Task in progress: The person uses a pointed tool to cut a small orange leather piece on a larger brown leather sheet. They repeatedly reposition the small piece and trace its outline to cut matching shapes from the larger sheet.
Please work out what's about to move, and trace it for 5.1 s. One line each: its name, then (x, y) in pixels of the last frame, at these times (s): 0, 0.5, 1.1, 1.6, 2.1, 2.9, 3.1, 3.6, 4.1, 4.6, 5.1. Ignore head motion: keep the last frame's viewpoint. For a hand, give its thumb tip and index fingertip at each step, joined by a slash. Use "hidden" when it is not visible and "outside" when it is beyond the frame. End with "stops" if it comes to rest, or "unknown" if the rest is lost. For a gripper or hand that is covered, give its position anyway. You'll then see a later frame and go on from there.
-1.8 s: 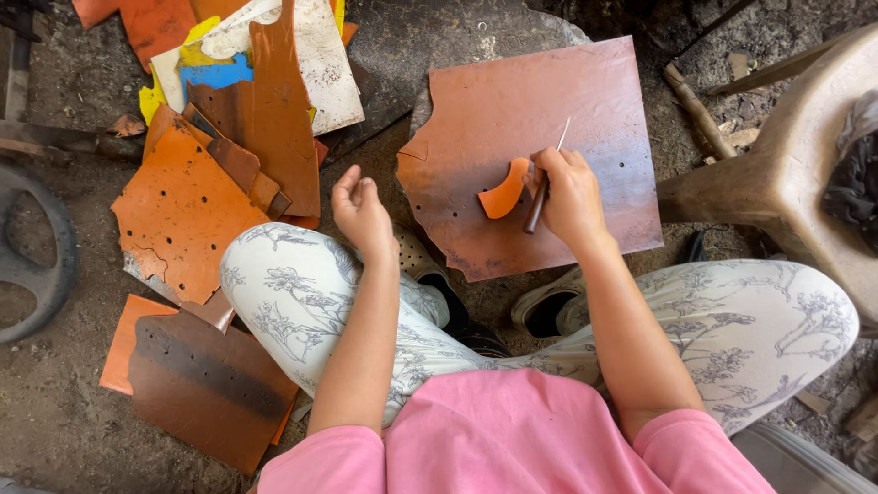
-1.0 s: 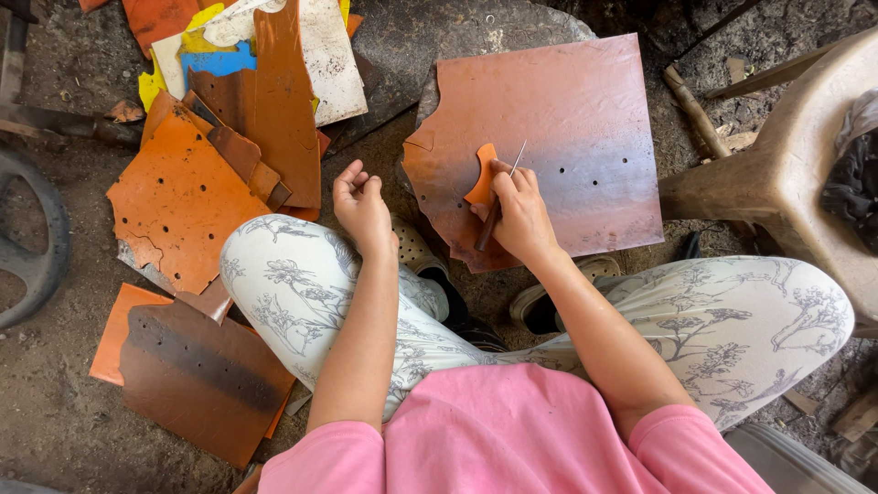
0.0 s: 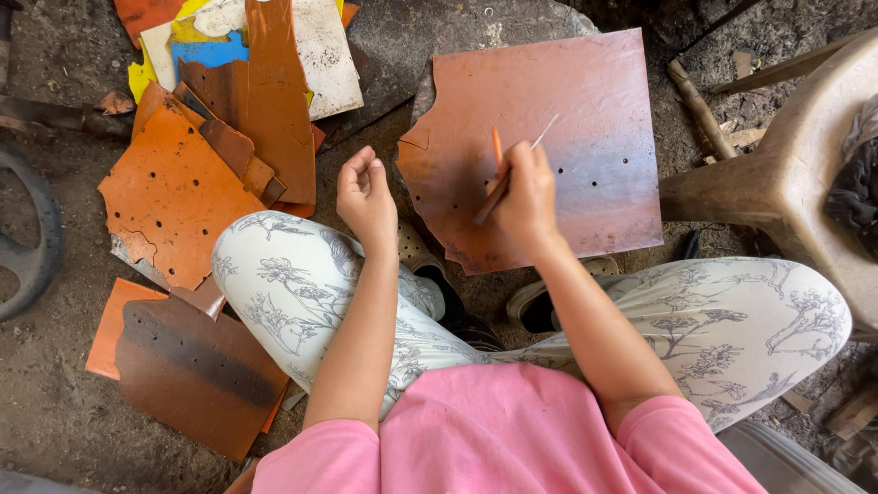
small curved orange template piece: (498, 148) (470, 161) (470, 161) (470, 161) (471, 146) (462, 168) (462, 168) (471, 155) (473, 152) stops
pointed awl with dark wooden handle: (509, 178) (528, 160) (534, 159) (571, 149) (553, 123) (497, 125) (489, 126) (500, 92) (537, 105) (548, 151) (534, 184)
left hand: (374, 162)/(371, 153) (463, 210)/(447, 182) (452, 197)/(434, 166) (469, 184)/(465, 158) (480, 192)/(482, 166) (491, 203)/(488, 183) (488, 205)/(486, 187) (480, 200)/(481, 181) (473, 199)/(478, 178) (474, 194)/(478, 177) (475, 182)/(477, 172)
right hand: (497, 178)/(512, 167) (499, 157)/(525, 150) (507, 147)/(530, 149) (551, 122)/(549, 136) (525, 107)/(528, 106) (462, 135)/(486, 144) (455, 140)/(480, 148) (470, 110)/(494, 114) (502, 106)/(524, 115) (517, 134)/(531, 150) (515, 153)/(525, 170)

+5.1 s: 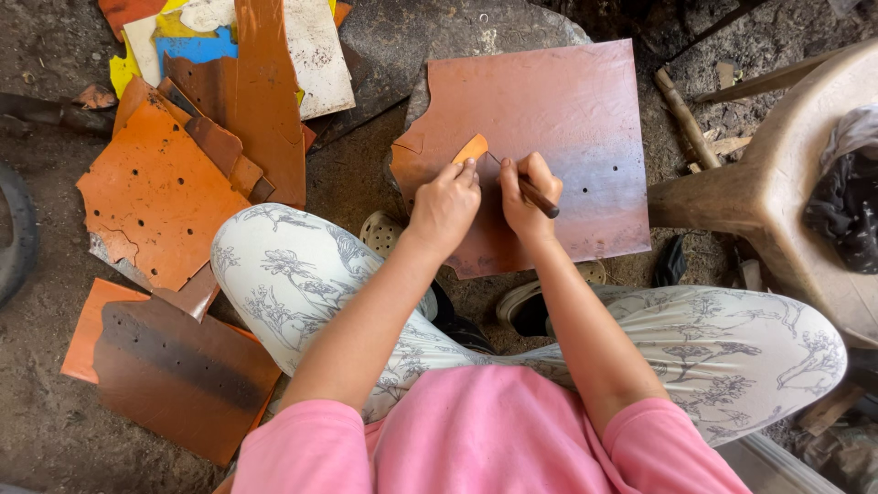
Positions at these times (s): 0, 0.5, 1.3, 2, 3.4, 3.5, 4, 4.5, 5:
small curved orange template piece: (469, 152) (470, 152) (468, 155) (471, 155) (471, 155) (471, 155) (471, 154) (478, 147) (463, 181)
pointed awl with dark wooden handle: (527, 189) (507, 195) (554, 174) (509, 226) (524, 195) (522, 196) (520, 208) (518, 242) (479, 131)
left hand: (468, 187)/(470, 176) (466, 184)/(468, 180) (468, 184)/(471, 171) (470, 170)/(461, 176) (473, 177)/(464, 177) (473, 176)/(464, 178) (473, 173)/(465, 176) (464, 174)/(466, 175) (512, 197)/(496, 171)
right hand: (508, 159)/(517, 176) (493, 165)/(504, 187) (523, 157)/(533, 177) (480, 203)/(489, 219) (507, 165)/(513, 182) (505, 165)/(511, 182) (494, 184)/(508, 200) (491, 212)/(497, 220) (454, 158)/(467, 153)

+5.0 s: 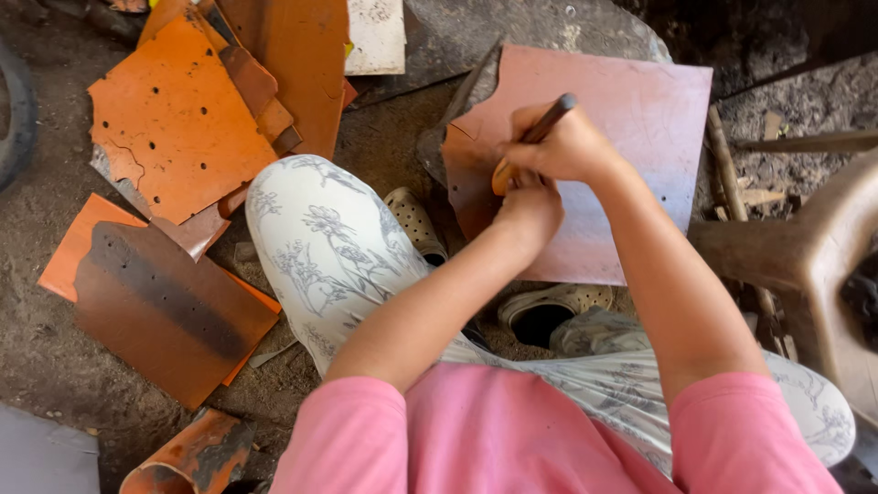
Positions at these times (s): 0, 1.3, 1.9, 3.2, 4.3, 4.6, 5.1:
small curved orange template piece: (502, 176) (507, 159) (541, 165) (557, 192) (552, 171) (542, 169) (537, 163)
pointed awl with dark wooden handle: (539, 130) (584, 110) (555, 177) (617, 181) (608, 214) (582, 207) (557, 197)
left hand: (546, 203)/(536, 172) (521, 198)/(520, 185) (436, 146)/(422, 132) (423, 130)/(409, 99) (537, 160)/(538, 153) (532, 168)/(536, 139) (491, 149)/(492, 128)
right hand: (507, 152)/(521, 150) (552, 115)/(574, 121) (534, 172)/(547, 164) (588, 159)/(618, 168) (557, 193)/(601, 209) (554, 197)/(584, 201) (526, 199)/(559, 196)

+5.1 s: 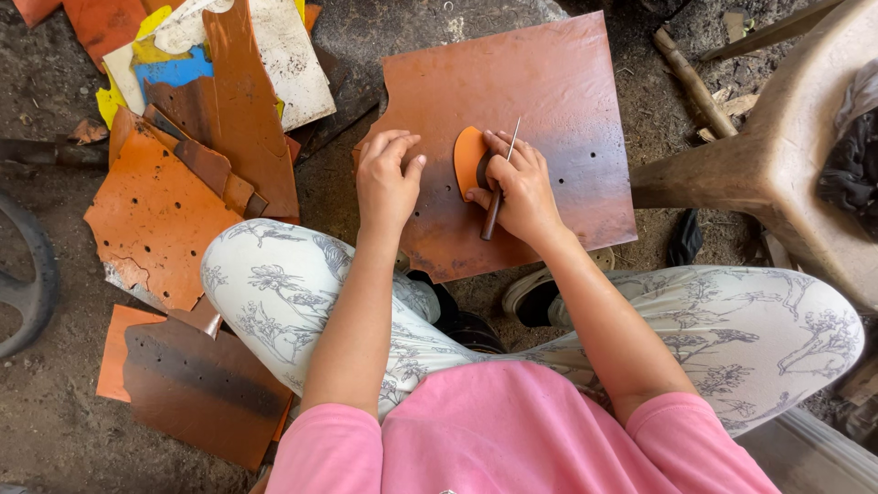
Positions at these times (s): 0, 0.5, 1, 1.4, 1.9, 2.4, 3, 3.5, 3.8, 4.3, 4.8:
small curved orange template piece: (468, 159) (466, 156) (467, 151) (468, 151) (467, 152) (469, 154) (478, 145) stops
pointed awl with dark wooden handle: (499, 185) (503, 178) (504, 175) (505, 177) (505, 175) (505, 177) (540, 149) (532, 110) (519, 110) (544, 140) (513, 190)
left hand: (422, 160)/(415, 140) (421, 161)/(415, 141) (464, 195)/(452, 146) (464, 195)/(453, 148) (463, 195)/(452, 123) (465, 196)/(464, 136) stops
right hand: (471, 197)/(500, 184) (471, 189)/(502, 174) (473, 188)/(506, 172) (472, 188)/(506, 173) (472, 190)/(506, 173) (473, 190)/(508, 174) (517, 130)/(516, 131) (510, 84)/(503, 109) (490, 86)/(496, 114) (518, 110)/(528, 140) (504, 145)/(506, 170)

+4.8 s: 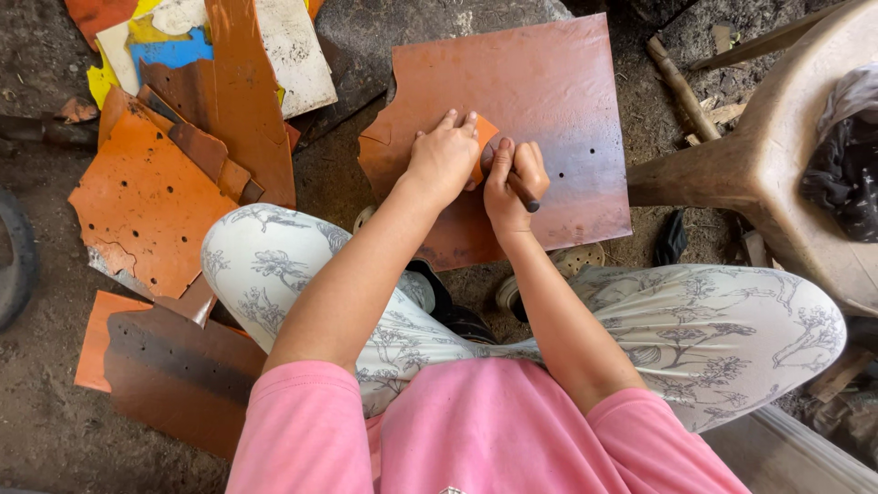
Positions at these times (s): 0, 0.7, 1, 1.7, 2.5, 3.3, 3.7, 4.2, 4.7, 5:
small curved orange template piece: (483, 139) (482, 135) (482, 137) (482, 138) (481, 139) (480, 140) (467, 129) (484, 159) (496, 172) (496, 176)
pointed awl with dark wooden handle: (514, 182) (531, 191) (534, 203) (522, 203) (523, 207) (541, 187) (580, 140) (480, 80) (475, 124) (473, 129)
left hand: (463, 184)/(472, 130) (462, 183)/(472, 131) (465, 178)/(471, 128) (462, 175)/(469, 133) (462, 179)/(469, 135) (461, 180)/(468, 132) (500, 161)/(495, 155) (525, 168)/(514, 147) (520, 178)/(516, 154) (511, 179)/(512, 154)
right hand: (507, 138)/(508, 163) (509, 158)/(514, 185) (512, 169)/(510, 191) (492, 178)/(507, 192) (489, 185)/(506, 200) (507, 163)/(519, 181) (552, 112)/(549, 126) (447, 120)/(475, 106) (463, 163)/(483, 147) (460, 166)/(479, 151)

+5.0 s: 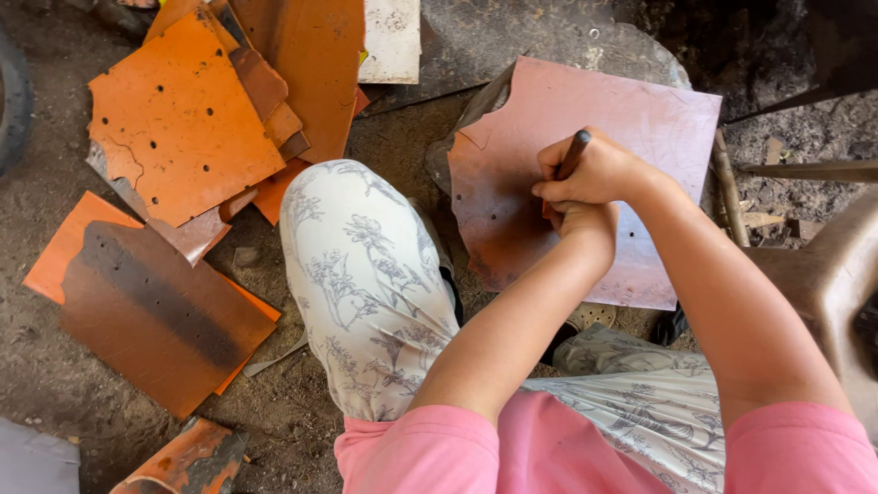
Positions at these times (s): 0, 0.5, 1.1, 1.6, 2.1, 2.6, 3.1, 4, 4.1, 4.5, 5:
small curved orange template piece: (547, 210) (546, 193) (543, 176) (542, 170) (554, 174) (629, 194) (623, 196) (607, 177) (610, 179) (595, 216) (582, 200)
pointed awl with dark wooden handle: (568, 163) (580, 133) (622, 115) (629, 154) (621, 196) (644, 218) (634, 223) (619, 204) (625, 201) (636, 206) (620, 208)
large brown leather sheet: (586, 182) (586, 182) (586, 182) (586, 182) (586, 182) (562, 176) (547, 173) stops
left hand: (563, 218)/(570, 194) (544, 209)/(561, 184) (551, 211)/(557, 192) (553, 212)/(550, 193) (534, 176)/(554, 139) (443, 148)/(434, 138) (426, 145)/(416, 134) (420, 137)/(406, 116) (414, 131)/(396, 108) (425, 135)/(412, 109) (517, 184)/(519, 165)
right hand: (541, 194)/(566, 186) (549, 159)/(580, 155) (581, 128)/(605, 135) (593, 149)/(609, 159) (622, 160)/(611, 159) (620, 207)/(646, 201) (608, 214)/(637, 217) (591, 202)/(628, 192) (596, 205)/(633, 193) (625, 211)/(635, 198) (588, 212)/(623, 193)

